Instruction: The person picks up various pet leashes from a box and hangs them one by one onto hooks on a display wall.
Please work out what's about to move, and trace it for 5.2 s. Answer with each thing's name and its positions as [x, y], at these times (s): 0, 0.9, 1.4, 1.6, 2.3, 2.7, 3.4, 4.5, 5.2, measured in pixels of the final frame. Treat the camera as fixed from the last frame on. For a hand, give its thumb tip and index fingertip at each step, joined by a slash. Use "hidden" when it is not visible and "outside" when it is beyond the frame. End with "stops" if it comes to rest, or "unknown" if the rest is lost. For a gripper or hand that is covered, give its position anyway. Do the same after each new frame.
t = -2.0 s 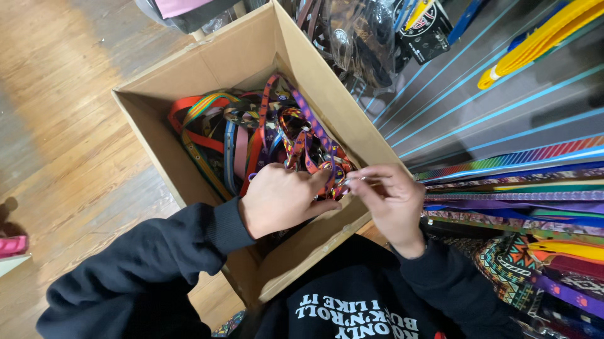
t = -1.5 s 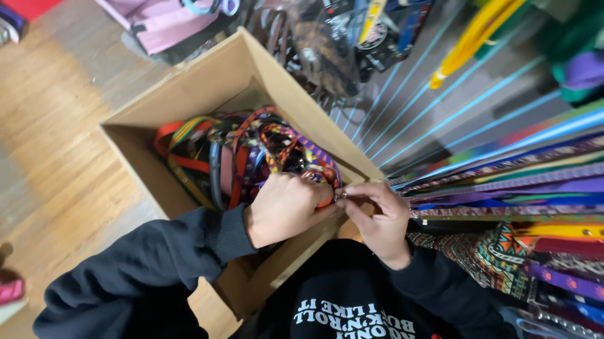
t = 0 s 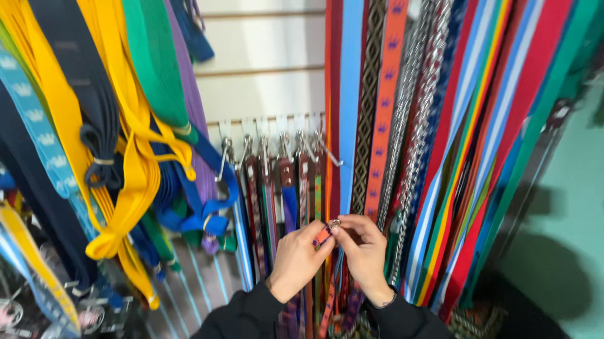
orange leash with purple paw prints: [329, 290] [329, 224] [313, 259] [331, 237] [330, 248] [330, 248] hidden hidden hidden
left hand: [332, 237]/[324, 235] [342, 185]/[337, 172] [327, 189]/[322, 168] [324, 186]/[327, 166] [320, 194]/[320, 172] [295, 249]/[295, 215] outside outside outside
right hand: [335, 228]/[338, 219] [341, 170]/[346, 158] [330, 181]/[331, 168] [330, 183]/[327, 169] [324, 195]/[320, 172] [298, 247]/[298, 221] outside outside outside

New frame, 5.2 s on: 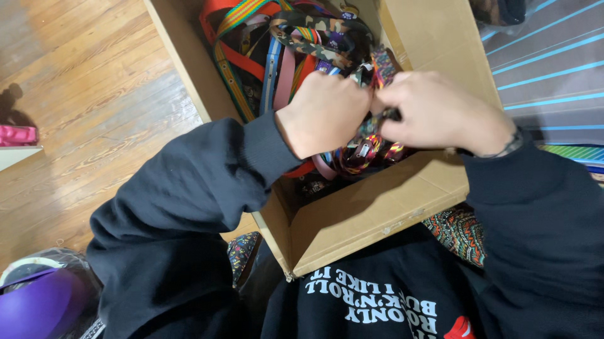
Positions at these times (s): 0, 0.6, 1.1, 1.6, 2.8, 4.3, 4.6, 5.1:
teal multicolor mosaic-print leash: [380, 71] [399, 50] [393, 40] [408, 53] [405, 87] [397, 71] [387, 64] [381, 79]
left hand: [349, 106]/[353, 105] [398, 72]/[393, 86] [379, 67]/[390, 74] [362, 41]/[371, 15] [367, 118]/[356, 110] [390, 104]/[387, 98] [394, 90]/[383, 100] [400, 107]/[390, 110]
right hand: [381, 127]/[389, 120] [434, 26]/[411, 32] [423, 66]/[414, 24] [392, 52]/[381, 67] [443, 19]/[430, 26] [411, 44]/[422, 32] [416, 53]/[441, 10] [362, 155]/[357, 155]

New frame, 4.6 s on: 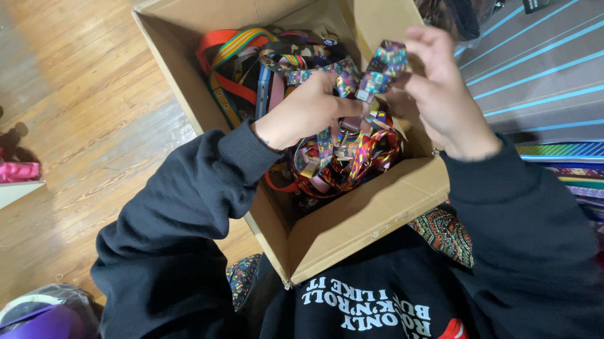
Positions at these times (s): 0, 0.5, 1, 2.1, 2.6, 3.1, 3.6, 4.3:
teal multicolor mosaic-print leash: [363, 85] [357, 97] [375, 128] [569, 168] outside outside outside outside
left hand: [372, 107]/[363, 116] [380, 122]/[372, 125] [372, 154]/[387, 126] [556, 201]/[600, 193] outside unknown
right hand: [389, 73]/[407, 37] [347, 167]/[343, 167] [402, 143]/[415, 133] outside unknown

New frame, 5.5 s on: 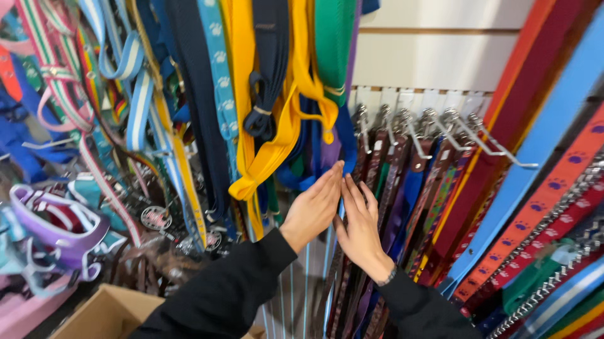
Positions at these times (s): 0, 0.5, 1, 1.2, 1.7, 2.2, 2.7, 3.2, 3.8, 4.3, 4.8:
left hand: [333, 199]/[341, 173] [236, 313]/[244, 276] outside outside outside outside outside outside outside outside outside
right hand: [334, 214]/[341, 180] [258, 325]/[244, 287] outside outside outside outside outside outside outside outside outside

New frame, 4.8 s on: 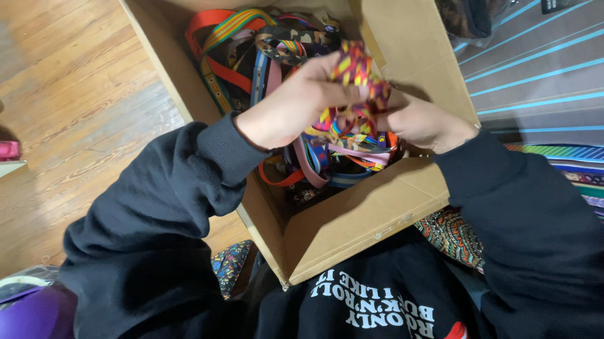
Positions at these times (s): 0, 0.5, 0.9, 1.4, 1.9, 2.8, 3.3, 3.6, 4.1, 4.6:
red, yellow and purple diamond-pattern leash: [354, 85] [343, 51] [335, 49] [350, 103] [398, 125] outside outside outside outside outside
left hand: [367, 95]/[374, 85] [341, 50]/[348, 37] [337, 53]/[341, 41] [363, 157]/[346, 133] [395, 157]/[379, 133] outside outside unknown
right hand: [355, 127]/[338, 111] [351, 138]/[352, 132] [349, 143]/[358, 143] [367, 147]/[365, 136] [411, 147]/[433, 131] outside outside unknown

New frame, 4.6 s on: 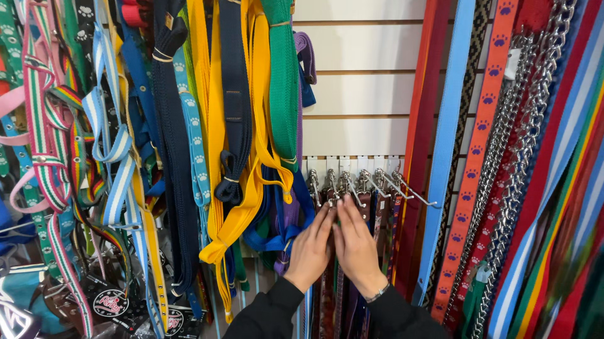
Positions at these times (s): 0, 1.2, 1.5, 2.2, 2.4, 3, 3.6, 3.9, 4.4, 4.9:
red, yellow and purple diamond-pattern leash: [327, 282] [323, 249] [323, 249] hidden hidden hidden hidden hidden hidden hidden
left hand: [325, 237]/[333, 209] [269, 324]/[279, 287] outside outside outside outside outside outside outside outside
right hand: [335, 227]/[339, 201] [291, 316]/[278, 285] outside outside outside outside outside outside outside outside

